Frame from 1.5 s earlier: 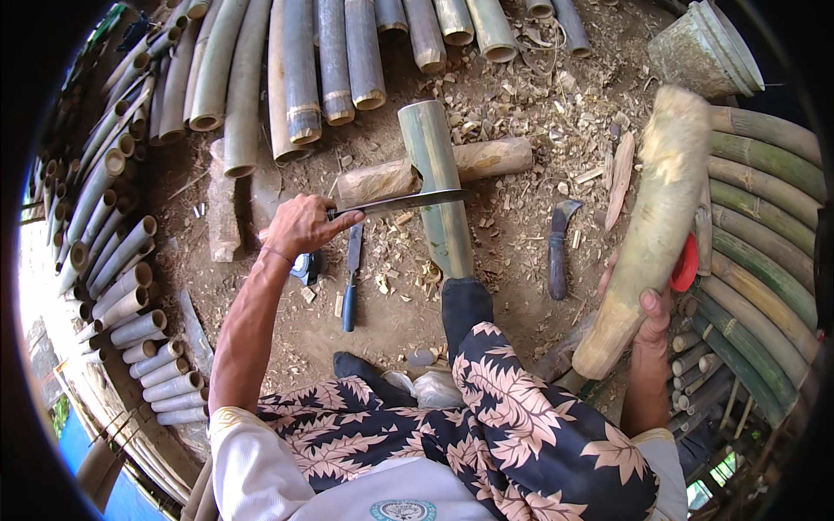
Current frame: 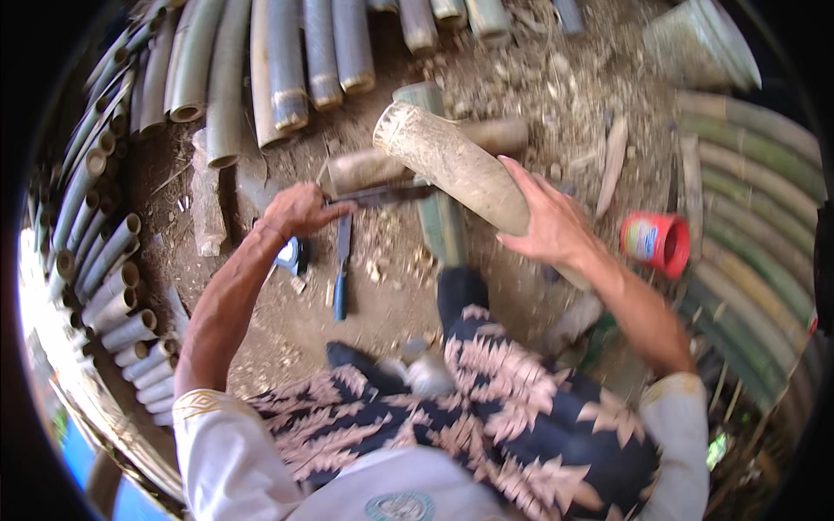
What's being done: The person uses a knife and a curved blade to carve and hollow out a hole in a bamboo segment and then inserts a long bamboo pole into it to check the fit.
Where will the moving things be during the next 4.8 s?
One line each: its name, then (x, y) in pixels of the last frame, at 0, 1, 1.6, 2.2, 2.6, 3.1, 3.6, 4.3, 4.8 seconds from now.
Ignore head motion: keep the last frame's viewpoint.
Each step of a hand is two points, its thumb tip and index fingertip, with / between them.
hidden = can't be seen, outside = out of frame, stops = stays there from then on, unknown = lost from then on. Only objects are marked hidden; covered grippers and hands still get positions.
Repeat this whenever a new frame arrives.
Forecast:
long machete knife: (362, 198) (376, 209) (378, 259) (380, 253) (378, 248) (374, 241) (381, 234) (383, 225) (384, 238)
thick wooden club mallet: (476, 180) (599, 199) (578, 173) (455, 339) (493, 349) (480, 273) (481, 379) (482, 359) (500, 303)
left hand: (360, 202)/(317, 211) (345, 237)/(332, 233) (339, 280)/(335, 267) (341, 267)/(337, 260) (341, 262)/(334, 255) (337, 255)/(331, 249) (341, 248)/(335, 243) (345, 234)/(338, 227) (369, 257)/(340, 242)
right hand: (516, 218)/(525, 147) (599, 248)/(584, 209) (574, 259)/(585, 175) (519, 287)/(498, 260) (521, 284)/(490, 271) (532, 281)/(501, 244) (514, 311)/(493, 298) (528, 296)/(508, 272) (550, 349)/(560, 289)

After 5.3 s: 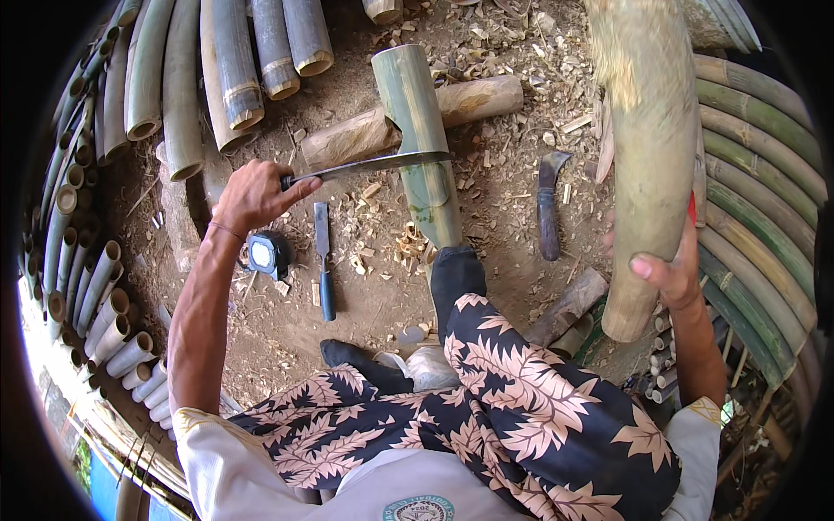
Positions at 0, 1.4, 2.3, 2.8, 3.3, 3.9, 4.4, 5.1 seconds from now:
long machete knife: (349, 168) (345, 191) (353, 211) (272, 137) (262, 214) (189, 234) (196, 243) (196, 243)
thick wooden club mallet: (652, 156) (536, 82) (474, 299) (522, 265) (527, 254) (511, 257) stops
left hand: (322, 185)/(279, 199) (324, 212)/(292, 216) (322, 233)/(307, 219) (269, 185)/(248, 187) (275, 260)/(254, 264) (237, 226)/(206, 231) (234, 200)/(212, 196) (494, 289)/(500, 270)
right hand: (637, 263)/(633, 184) (521, 159)/(558, 62) (503, 236)/(469, 230) (531, 318)/(552, 272) (535, 338)/(555, 316) (448, 227)/(453, 211) (519, 230)/(543, 216) (563, 237)/(553, 196)

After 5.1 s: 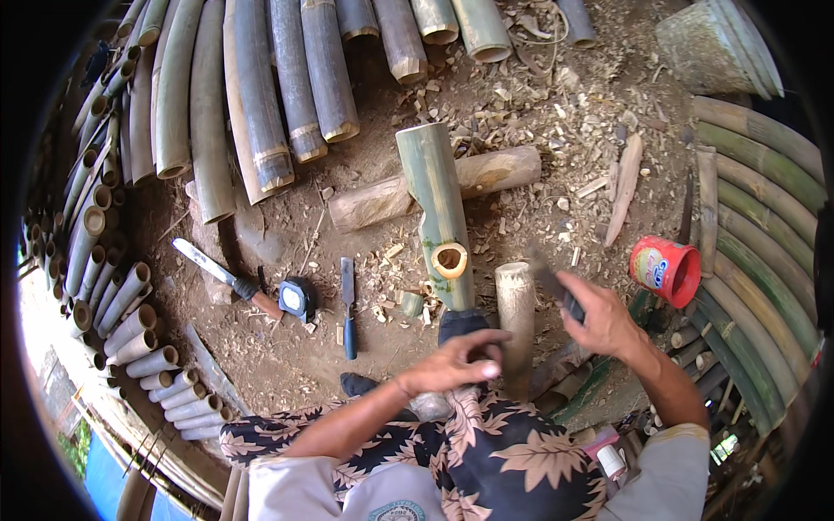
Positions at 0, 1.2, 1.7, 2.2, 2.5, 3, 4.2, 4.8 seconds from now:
curved carving knife with dark handle: (562, 293) (487, 278) (519, 274) (474, 304) (502, 259) (482, 303) (459, 267) (466, 315)
left hand: (494, 363)/(505, 334) (476, 269)/(494, 282) (478, 273)/(501, 265) (471, 284)/(477, 308) (454, 259)/(478, 261) (479, 366)/(465, 322) (415, 272)/(408, 269) (455, 367)/(443, 351)
right hand: (563, 312)/(559, 274) (503, 295)/(492, 272) (510, 298)/(501, 276) (481, 323)/(477, 290) (486, 282)/(486, 272) (468, 292)/(466, 304) (460, 250)/(445, 251) (462, 302)/(453, 309)

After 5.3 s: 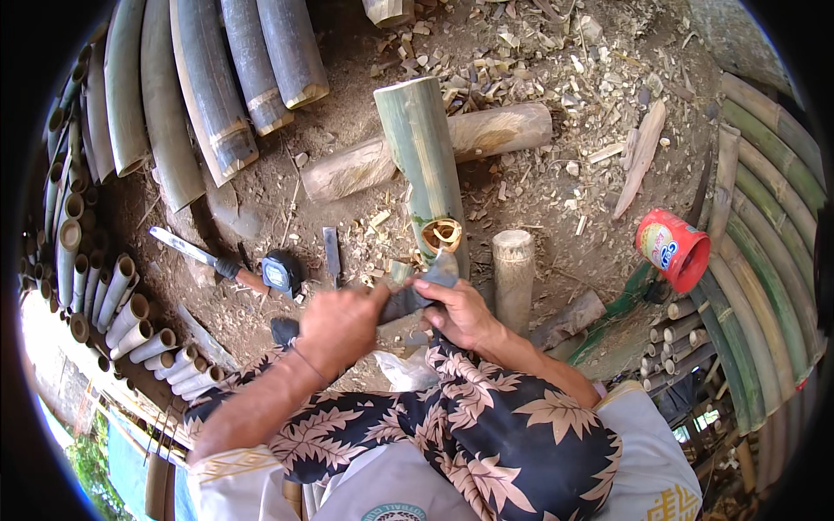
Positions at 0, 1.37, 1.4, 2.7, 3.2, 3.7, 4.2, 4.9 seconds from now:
curved carving knife with dark handle: (409, 297) (397, 266) (402, 261) (407, 287) (450, 299) (395, 204) (497, 283) (499, 202)
left hand: (374, 315)/(376, 302) (380, 280)/(366, 270) (383, 273)/(368, 265) (384, 300)/(380, 293) (458, 317)/(444, 310) (415, 233)/(401, 229) (496, 356)/(448, 280) (439, 216)/(465, 213)
right hand: (425, 281)/(411, 284) (414, 247)/(394, 255) (424, 241)/(401, 247) (423, 270)/(409, 277) (441, 275)/(449, 291) (455, 223)/(434, 219) (498, 273)/(470, 272) (471, 246)/(469, 235)

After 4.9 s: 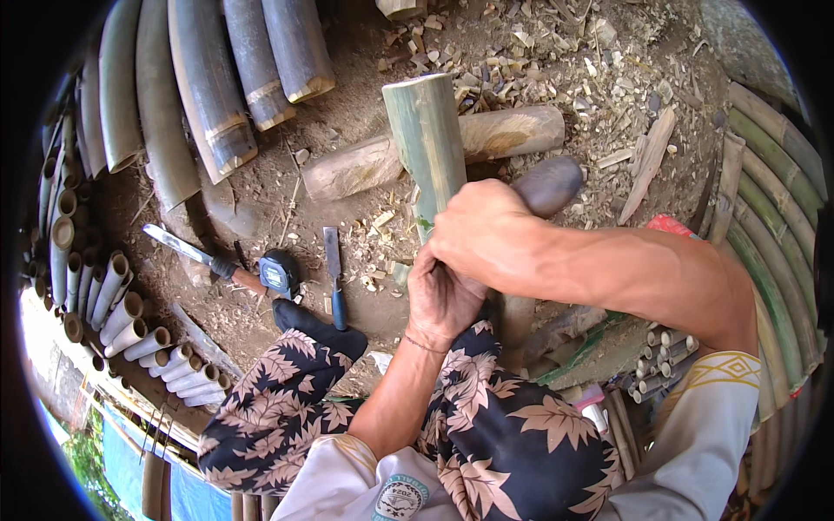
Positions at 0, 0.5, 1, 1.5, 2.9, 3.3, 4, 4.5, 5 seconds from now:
curved carving knife with dark handle: (508, 208) (521, 247) (520, 267) (465, 301) (468, 301) (516, 247) (508, 254) (495, 271) (393, 288)
left hand: (446, 222)/(473, 219) (453, 234)/(478, 239) (484, 262)/(505, 265) (456, 261)/(466, 282) (465, 269)/(462, 282) (460, 240)/(484, 229) (464, 244)/(487, 253) (501, 344)/(486, 291) (380, 316)/(365, 296)
right hand: (478, 253)/(476, 242) (497, 265)/(494, 258) (512, 284)/(509, 261) (465, 321)/(463, 280) (465, 316)/(467, 278) (500, 266)/(488, 247) (501, 269)/(495, 250) (486, 281)/(492, 280) (404, 260)/(387, 287)

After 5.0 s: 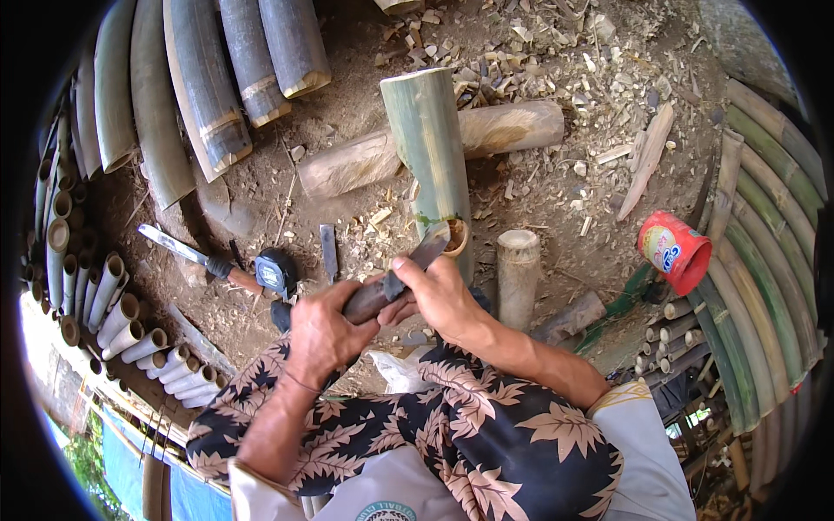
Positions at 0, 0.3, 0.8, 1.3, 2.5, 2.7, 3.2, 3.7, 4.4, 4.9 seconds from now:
curved carving knife with dark handle: (391, 284) (454, 255) (387, 285) (465, 287) (457, 294) (463, 294) (410, 238) (452, 299) (492, 248) (533, 239)
left hand: (378, 313)/(363, 293) (421, 252)/(408, 253) (352, 297)/(357, 283) (465, 330)/(447, 290) (458, 332)/(448, 305) (471, 336)/(453, 300) (388, 246)/(381, 243) (451, 367)/(412, 335) (473, 232)/(493, 239) (483, 242)/(509, 241)
right hand: (401, 255)/(385, 284) (472, 227)/(443, 227) (418, 273)/(400, 277) (453, 268)/(450, 281) (453, 273)/(450, 278) (453, 284)/(454, 287) (461, 229)/(432, 231) (452, 300)/(433, 288) (506, 262)/(500, 242) (523, 257)/(519, 247)

